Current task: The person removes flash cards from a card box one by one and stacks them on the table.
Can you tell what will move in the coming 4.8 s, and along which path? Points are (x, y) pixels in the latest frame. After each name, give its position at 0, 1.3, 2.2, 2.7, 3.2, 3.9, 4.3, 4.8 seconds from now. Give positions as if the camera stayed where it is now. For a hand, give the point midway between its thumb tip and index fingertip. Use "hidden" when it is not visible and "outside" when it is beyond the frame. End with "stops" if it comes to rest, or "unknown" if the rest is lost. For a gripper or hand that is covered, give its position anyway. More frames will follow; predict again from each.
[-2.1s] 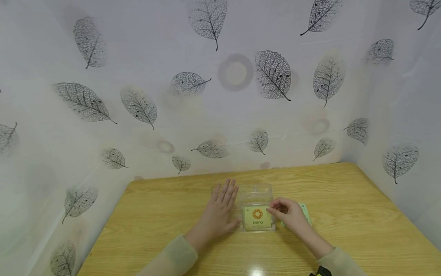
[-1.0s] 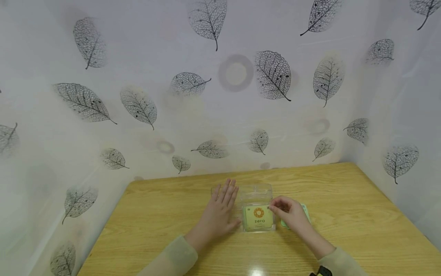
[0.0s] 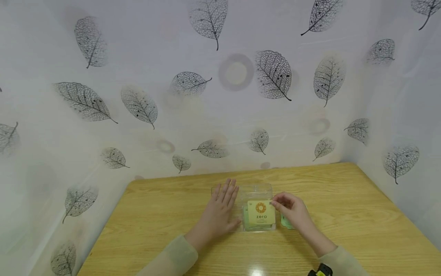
yellow "zero" flash card: (261, 212) (271, 209) (278, 208) (282, 207) (286, 206) (291, 206) stops
right hand: (272, 202) (280, 198) (288, 195) (293, 195) (296, 194) (301, 194) stops

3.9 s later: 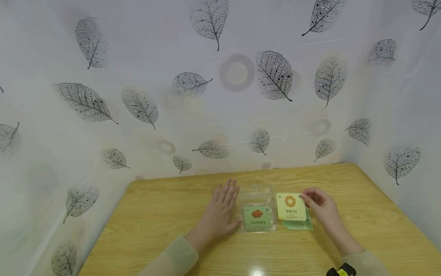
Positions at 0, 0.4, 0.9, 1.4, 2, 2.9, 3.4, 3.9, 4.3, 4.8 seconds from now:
yellow "zero" flash card: (291, 207) (293, 208) (293, 210) (294, 210) (294, 212) (295, 213) (293, 216) stops

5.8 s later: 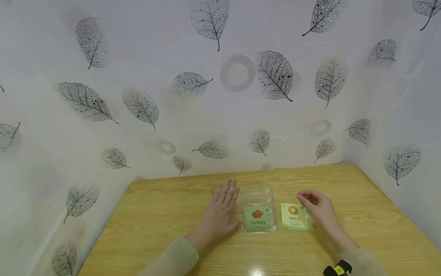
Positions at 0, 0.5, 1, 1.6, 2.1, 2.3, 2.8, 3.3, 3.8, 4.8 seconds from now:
right hand: (299, 196) (295, 198) (291, 199) (287, 200) (284, 203) (282, 204) (279, 206) (277, 207) (276, 209) (271, 210)

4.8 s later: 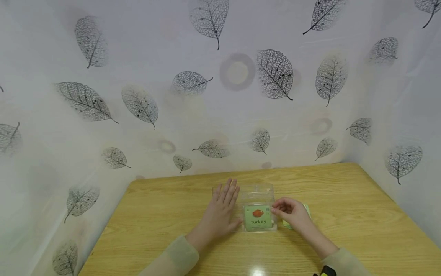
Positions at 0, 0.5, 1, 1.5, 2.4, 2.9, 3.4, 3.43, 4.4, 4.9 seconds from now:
green "turkey" flash card: (258, 217) (258, 217) (259, 218) (259, 217) (261, 217) (262, 216) (263, 214) (263, 214) (264, 211) (264, 210)

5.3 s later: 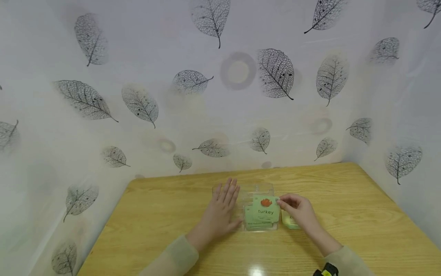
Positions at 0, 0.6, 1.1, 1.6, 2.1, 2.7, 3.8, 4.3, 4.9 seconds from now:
green "turkey" flash card: (266, 209) (269, 207) (272, 205) (276, 202) (281, 200) (286, 198) (293, 199) (294, 200) (294, 204)
right hand: (278, 202) (280, 200) (283, 197) (287, 195) (292, 192) (297, 189) (304, 190) (305, 192) (305, 197)

